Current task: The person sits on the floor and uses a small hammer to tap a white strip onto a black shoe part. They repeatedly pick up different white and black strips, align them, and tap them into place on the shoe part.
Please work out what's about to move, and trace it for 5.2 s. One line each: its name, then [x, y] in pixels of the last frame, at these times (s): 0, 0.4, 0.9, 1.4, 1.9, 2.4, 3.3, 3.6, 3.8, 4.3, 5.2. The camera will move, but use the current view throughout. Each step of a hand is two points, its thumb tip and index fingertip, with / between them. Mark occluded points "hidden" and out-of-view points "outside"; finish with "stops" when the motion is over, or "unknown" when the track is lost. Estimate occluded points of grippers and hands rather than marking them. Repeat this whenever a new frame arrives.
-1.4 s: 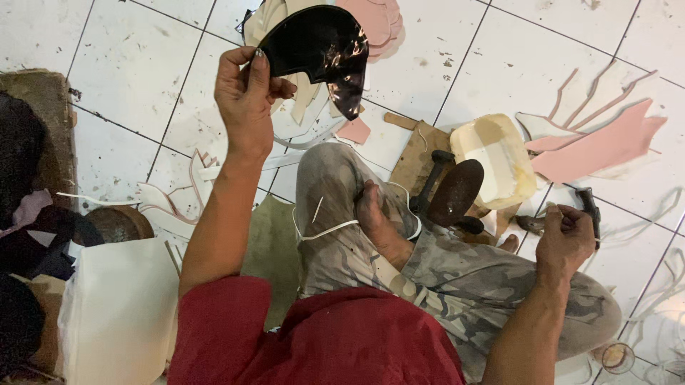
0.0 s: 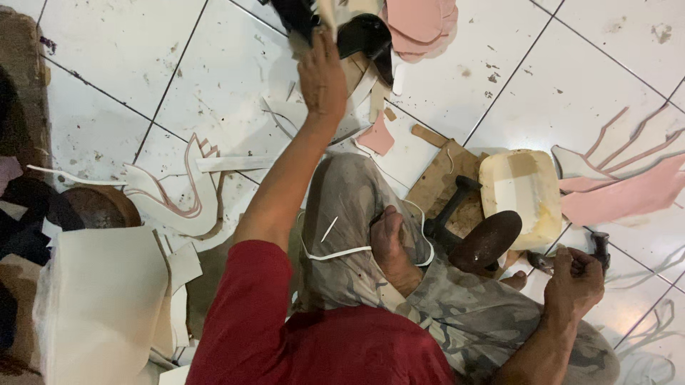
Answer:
glossy black shoe piece: [366, 38] [366, 38] [366, 38] [366, 38] [366, 38] [366, 38] [366, 38] [366, 38] [366, 38] [366, 38] [442, 63]
stack of beige leather pieces: [327, 17] [354, 20] [337, 29] [358, 27] [366, 25] [376, 32] [322, 26] [332, 23] [334, 23] [313, 46] [313, 46]
left hand: [329, 56]/[325, 30] [362, 61]/[344, 35] [313, 47]/[284, 29] [365, 50]/[344, 22] [377, 63]/[358, 34] [399, 82]/[362, 32] [290, 20]/[290, 10] [298, 4]/outside [308, 12]/[319, 15] [275, 47]/[243, 24] [364, 78]/[358, 80]

